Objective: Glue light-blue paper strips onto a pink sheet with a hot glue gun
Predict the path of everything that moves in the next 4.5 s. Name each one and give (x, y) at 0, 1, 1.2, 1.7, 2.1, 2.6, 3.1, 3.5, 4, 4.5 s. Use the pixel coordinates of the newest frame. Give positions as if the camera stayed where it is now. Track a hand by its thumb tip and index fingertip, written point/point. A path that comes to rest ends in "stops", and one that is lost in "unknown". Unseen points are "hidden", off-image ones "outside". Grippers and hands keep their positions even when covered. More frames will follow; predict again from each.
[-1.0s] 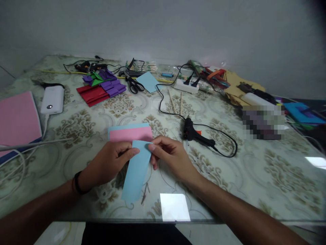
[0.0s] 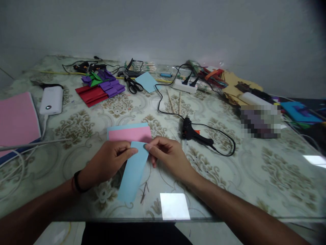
light-blue paper strip: (133, 171) (139, 159) (138, 161) (136, 175) (140, 155) (141, 149) (141, 152) (138, 158) (128, 154) (132, 140)
left hand: (137, 149)/(120, 158) (138, 152)/(127, 162) (138, 155)/(126, 162) (136, 149)/(120, 157) (138, 152)/(127, 162) (138, 156)/(120, 161) (138, 154)/(121, 160) (139, 153)/(131, 160) (129, 139)/(117, 150) (134, 145)/(131, 149)
right hand: (144, 145)/(149, 154) (151, 137)/(155, 146) (148, 140)/(153, 149) (139, 153)/(150, 164) (145, 143)/(152, 154) (147, 140)/(152, 152) (143, 145)/(150, 158) (138, 153)/(148, 164) (130, 172)/(142, 177) (138, 152)/(143, 165)

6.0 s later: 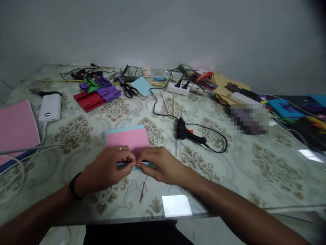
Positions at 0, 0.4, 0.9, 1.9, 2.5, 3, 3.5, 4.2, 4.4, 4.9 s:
light-blue paper strip: (136, 165) (133, 154) (130, 139) (133, 142) (137, 143) (141, 147) (140, 152) (137, 155) stops
left hand: (132, 162)/(133, 167) (122, 147)/(121, 151) (118, 136)/(116, 138) (126, 146)/(128, 149) (129, 147)/(133, 142) (132, 153)/(138, 148) (138, 156)/(139, 160) (140, 160)/(140, 169) (138, 159)/(137, 170) (137, 160)/(133, 172)
right hand: (137, 166)/(138, 169) (147, 148)/(152, 153) (159, 137)/(152, 120) (146, 144)/(142, 151) (146, 144)/(148, 125) (140, 146)/(140, 154) (137, 151)/(144, 158) (135, 155)/(138, 154) (138, 150)/(141, 155) (141, 144)/(148, 156)

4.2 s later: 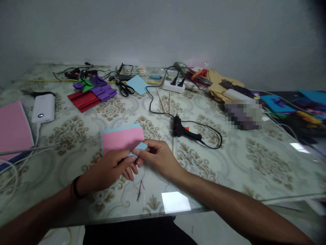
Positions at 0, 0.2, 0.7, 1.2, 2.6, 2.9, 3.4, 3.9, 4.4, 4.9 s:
light-blue paper strip: (133, 154) (133, 154) (134, 152) (136, 146) (136, 147) (132, 153) (127, 157) (136, 142) (131, 175) (124, 164)
left hand: (137, 159)/(136, 168) (134, 158)/(134, 169) (134, 158)/(130, 171) (131, 156)/(125, 169) (133, 160)/(125, 173) (137, 158)/(136, 167) (135, 157)/(135, 168) (131, 152)/(128, 162) (135, 157)/(126, 169) (116, 137)/(109, 157)
right hand: (131, 154)/(134, 153) (133, 149)/(137, 154) (137, 143)/(144, 154) (147, 133)/(149, 145) (147, 134)/(152, 144) (137, 144)/(145, 153) (135, 147)/(144, 155) (153, 126)/(158, 134) (132, 157)/(142, 162) (125, 175)/(137, 178)

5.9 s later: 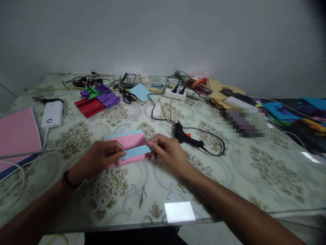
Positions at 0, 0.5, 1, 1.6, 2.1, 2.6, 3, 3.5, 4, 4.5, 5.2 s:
light-blue paper strip: (132, 152) (135, 150) (134, 150) (139, 154) (138, 149) (134, 149) (134, 149) (136, 154) (135, 151) (136, 148) (153, 141)
left hand: (126, 154)/(123, 158) (126, 152)/(122, 158) (122, 151)/(127, 150) (132, 164)/(137, 162) (126, 156)/(128, 160) (130, 163)/(132, 151) (129, 158)/(129, 151) (129, 156)/(127, 160) (129, 153)/(126, 159) (126, 148)/(121, 155) (120, 150)/(114, 131)
right hand: (146, 143)/(148, 150) (150, 136)/(153, 142) (144, 157)/(143, 149) (141, 153)/(143, 157) (149, 150)/(148, 139) (145, 152)/(143, 146) (144, 151)/(144, 147) (140, 163)/(137, 155) (142, 153)/(142, 157) (147, 148)/(150, 151) (157, 142)/(165, 125)

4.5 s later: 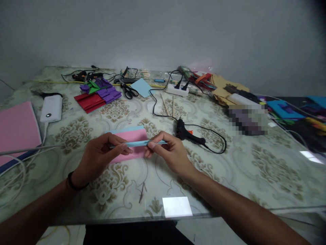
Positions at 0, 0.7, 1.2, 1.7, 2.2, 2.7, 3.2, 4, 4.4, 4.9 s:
light-blue paper strip: (138, 144) (155, 137) (153, 167) (157, 153) (150, 145) (152, 143) (154, 166) (146, 155) (144, 151) (143, 150)
pink and blue folded paper craft: (128, 138) (127, 145) (130, 151) (132, 147) (132, 160) (133, 158) (138, 177) (137, 156) (136, 152) (138, 162)
left hand: (127, 144)/(122, 151) (120, 145)/(114, 127) (125, 152)/(121, 142) (130, 154)/(128, 144) (134, 155)/(129, 143) (132, 160)/(127, 140) (130, 180)/(137, 189) (129, 158)/(126, 151) (131, 157)/(129, 143) (138, 160)/(133, 144)
right hand: (148, 144)/(152, 147) (159, 138)/(168, 121) (148, 163)/(137, 158) (147, 153)/(147, 153) (141, 157)/(141, 148) (141, 154)/(143, 151) (149, 157)/(159, 169) (146, 155)/(139, 155) (142, 157)/(140, 147) (142, 156)/(138, 144)

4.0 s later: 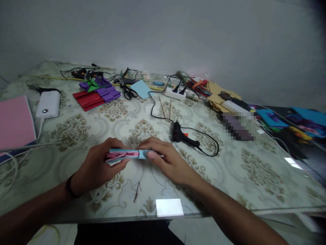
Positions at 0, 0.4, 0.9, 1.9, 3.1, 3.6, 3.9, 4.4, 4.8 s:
light-blue paper strip: (143, 154) (141, 150) (140, 150) (140, 155) (141, 150) stops
pink and blue folded paper craft: (134, 155) (133, 151) (135, 162) (132, 154) (133, 149) (133, 149) stops
left hand: (126, 157)/(124, 150) (128, 156)/(127, 142) (135, 160)/(130, 143) (129, 158)/(126, 143) (134, 157)/(131, 147) (133, 159)/(132, 146) (135, 160)/(132, 144) (135, 157)/(133, 150) (135, 161)/(134, 143)
right hand: (143, 154)/(136, 155) (139, 157)/(138, 147) (139, 155)/(136, 144) (138, 162)/(136, 153) (138, 157)/(138, 147) (139, 153)/(138, 147) (139, 155)/(138, 147) (144, 151)/(136, 149) (143, 151)/(139, 148)

